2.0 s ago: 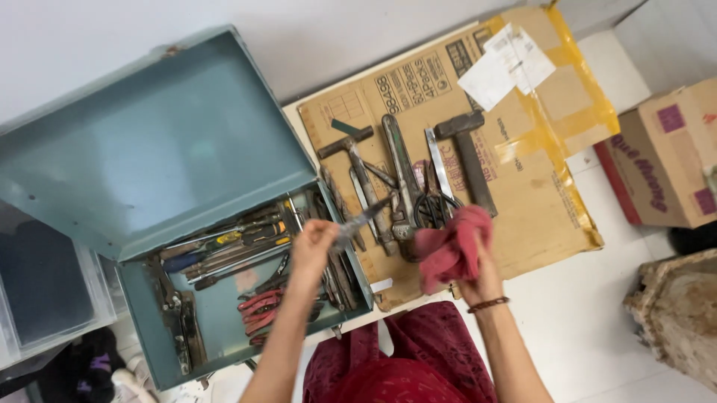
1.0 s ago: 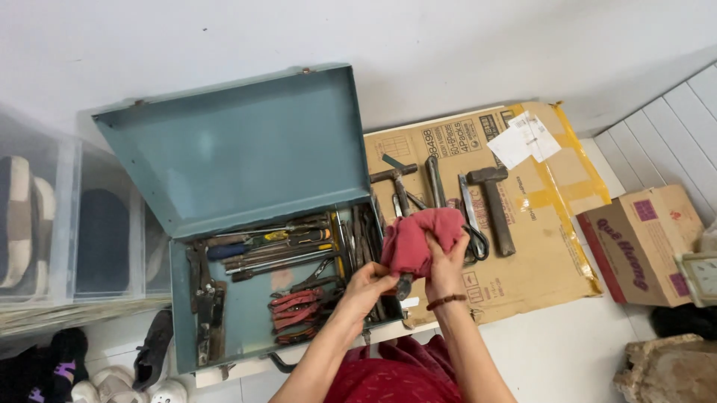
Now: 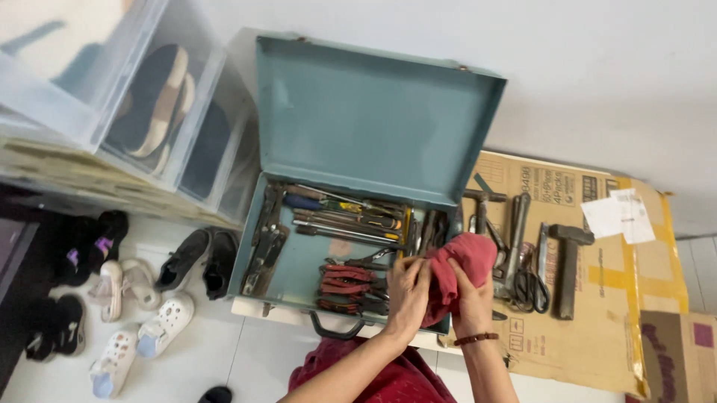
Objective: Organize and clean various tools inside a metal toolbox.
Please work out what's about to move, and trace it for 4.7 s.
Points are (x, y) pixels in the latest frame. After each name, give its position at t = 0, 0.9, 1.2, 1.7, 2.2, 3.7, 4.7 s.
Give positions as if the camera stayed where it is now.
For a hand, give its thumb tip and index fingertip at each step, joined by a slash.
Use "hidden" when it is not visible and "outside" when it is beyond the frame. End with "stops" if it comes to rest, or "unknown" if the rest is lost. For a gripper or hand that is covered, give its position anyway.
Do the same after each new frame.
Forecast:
red cleaning cloth: (459, 272) (420, 277) (406, 297) (420, 274) (456, 292) (513, 330) (549, 350)
dark flat metal blade tool: (419, 249) (375, 240) (360, 272) (355, 293) (279, 257) hidden hidden
left hand: (429, 265)/(426, 263) (377, 259)/(363, 238) (355, 275)/(357, 264) (339, 306)/(341, 290) (278, 285)/(277, 272) (355, 262)/(357, 252) (466, 271)/(468, 259)
right hand: (449, 262)/(458, 246) (420, 261)/(429, 246) (398, 280)/(401, 265) (412, 267)/(421, 259) (464, 276)/(473, 268) (532, 317)/(539, 314) (588, 351)/(566, 336)

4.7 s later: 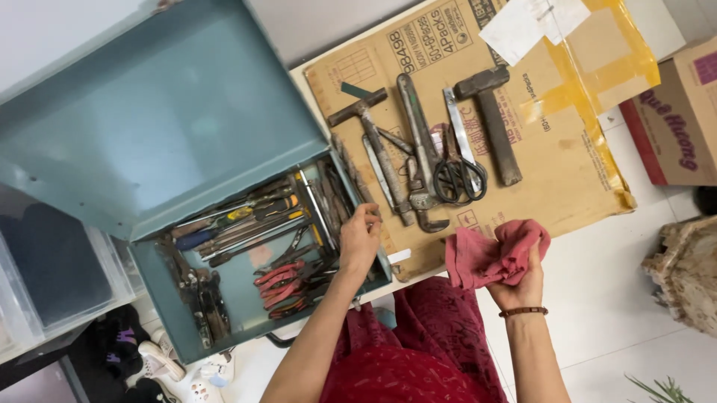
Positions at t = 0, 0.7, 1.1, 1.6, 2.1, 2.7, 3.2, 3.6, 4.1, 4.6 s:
red cleaning cloth: (497, 255) (513, 245) (512, 244) (511, 243) (507, 244) (493, 240) (491, 244) (492, 246) (496, 249) (497, 251)
left hand: (378, 222)/(374, 206) (416, 189)/(410, 177) (419, 176)/(402, 168) (390, 163)/(379, 153) (391, 153)/(384, 144) (386, 191)/(370, 174) (400, 210)/(364, 198) (398, 225)/(367, 198) (386, 214)/(368, 201) (381, 202)/(372, 206)
right hand: (537, 237)/(512, 228) (538, 227)/(523, 222) (537, 226)/(522, 222) (534, 223)/(518, 221) (529, 222)/(513, 220) (514, 217)/(497, 216) (511, 221)/(494, 221) (512, 222)/(496, 221) (516, 226)/(498, 225) (518, 228)/(500, 226)

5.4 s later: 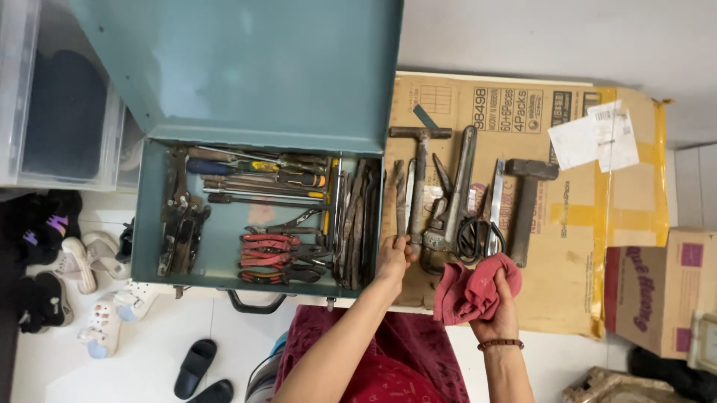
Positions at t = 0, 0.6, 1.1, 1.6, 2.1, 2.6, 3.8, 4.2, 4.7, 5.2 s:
red cleaning cloth: (476, 290) (469, 289) (460, 283) (433, 287) (444, 283) (453, 278) (458, 285) (460, 286) (466, 293) (476, 292)
large rusty drill bit: (400, 204) (418, 207) (384, 216) (399, 217) (389, 217) (318, 214) (357, 224) (363, 223) stops
left hand: (402, 237)/(408, 238) (416, 253)/(418, 251) (389, 281)/(389, 271) (390, 279)/(385, 261) (392, 284)/(386, 274) (327, 268)/(319, 262) (351, 273)/(342, 263) (359, 270)/(349, 261) (349, 274)/(343, 271) (348, 280)/(349, 271)
right hand: (503, 272)/(487, 264) (497, 270)/(481, 263) (483, 264)/(468, 257) (452, 268)/(443, 259) (456, 264)/(454, 257) (463, 261)/(466, 251) (468, 268)/(469, 259) (470, 269)/(473, 259) (477, 276)/(477, 267) (491, 277)/(489, 269)

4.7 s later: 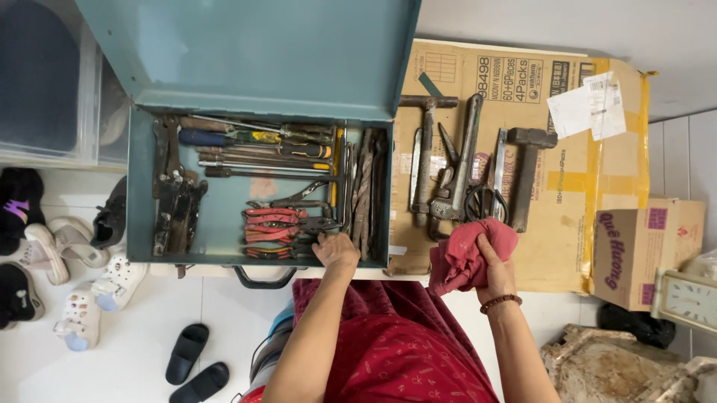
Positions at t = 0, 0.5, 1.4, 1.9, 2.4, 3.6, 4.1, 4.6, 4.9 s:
red cleaning cloth: (472, 255) (481, 253) (502, 255) (503, 249) (504, 245) (466, 213) (427, 234) (476, 269) (477, 285)
slim flat metal file: (414, 169) (414, 169) (417, 154) (410, 158) (411, 163) (444, 266) (383, 239) (334, 218) (346, 214)
left hand: (350, 247)/(344, 245) (350, 253)/(350, 244) (422, 193)/(418, 180) (415, 188)/(404, 184) (415, 190)/(414, 191) (439, 292)/(437, 267) (387, 234)/(398, 234) (341, 212)/(335, 202) (348, 215)/(345, 207)
right hand: (483, 237)/(481, 231) (496, 238)/(492, 232) (523, 240)/(515, 235) (522, 235)/(515, 231) (524, 230)/(514, 224) (475, 198)/(476, 187) (429, 236)/(435, 216) (499, 264)/(496, 243) (499, 278)/(497, 260)

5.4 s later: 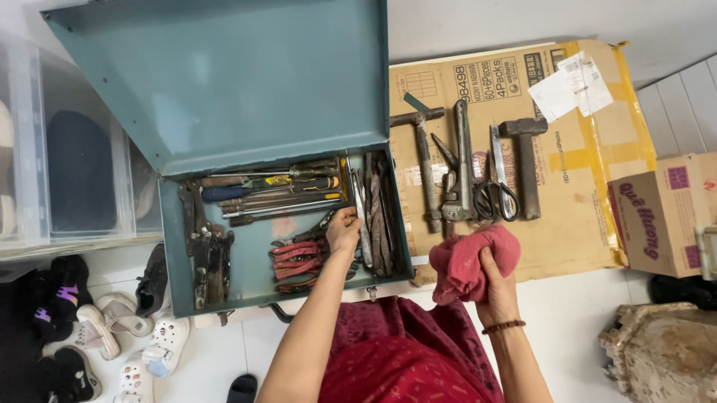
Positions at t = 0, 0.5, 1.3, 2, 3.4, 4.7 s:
red cleaning cloth: (474, 263) (477, 262) (471, 258) (470, 259) (528, 261) (521, 246)
slim flat metal file: (362, 218) (384, 212) (368, 198) (363, 181) stops
shiny flat metal bar with holes: (501, 168) (501, 168) (501, 168) (501, 168) (501, 168) (465, 144)
left hand: (361, 219)/(356, 210) (385, 210)/(380, 204) (367, 200)/(362, 192) (361, 193)/(353, 176) (458, 209)/(456, 192) (492, 166)/(485, 158)
right hand: (486, 249)/(482, 236) (489, 248)/(485, 239) (482, 245)/(477, 239) (481, 247)/(477, 239) (556, 253)/(545, 246) (546, 239)/(532, 234)

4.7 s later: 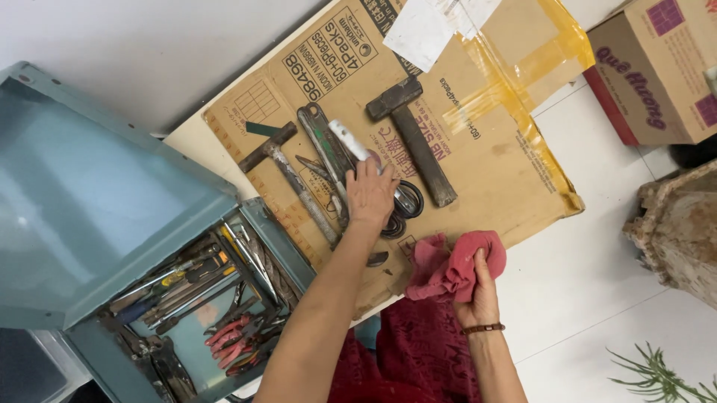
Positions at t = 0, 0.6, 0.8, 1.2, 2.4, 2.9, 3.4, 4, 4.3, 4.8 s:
red cleaning cloth: (456, 265) (454, 262) (454, 262) (452, 262) (359, 284) (342, 332) (314, 334) (320, 336) (335, 336) (322, 361)
shiny flat metal bar with holes: (364, 157) hidden hidden hidden (315, 382) (276, 395) (215, 351) (262, 323) (274, 309) (271, 318)
left hand: (397, 182)/(389, 172) (382, 175)/(380, 174) (377, 170)/(370, 172) (354, 195)/(350, 186) (320, 363)/(320, 336) (274, 389)/(282, 365) (226, 354)/(224, 334) (254, 371)/(291, 347) (293, 359)/(288, 339) (269, 380)/(245, 357)
right hand: (482, 252)/(470, 244) (481, 247)/(469, 238) (481, 248)/(469, 239) (480, 248)/(467, 239) (351, 283)/(385, 252) (328, 334)/(356, 302) (308, 340)/(318, 297) (313, 340)/(311, 302) (330, 335)/(327, 307) (311, 351)/(313, 325)

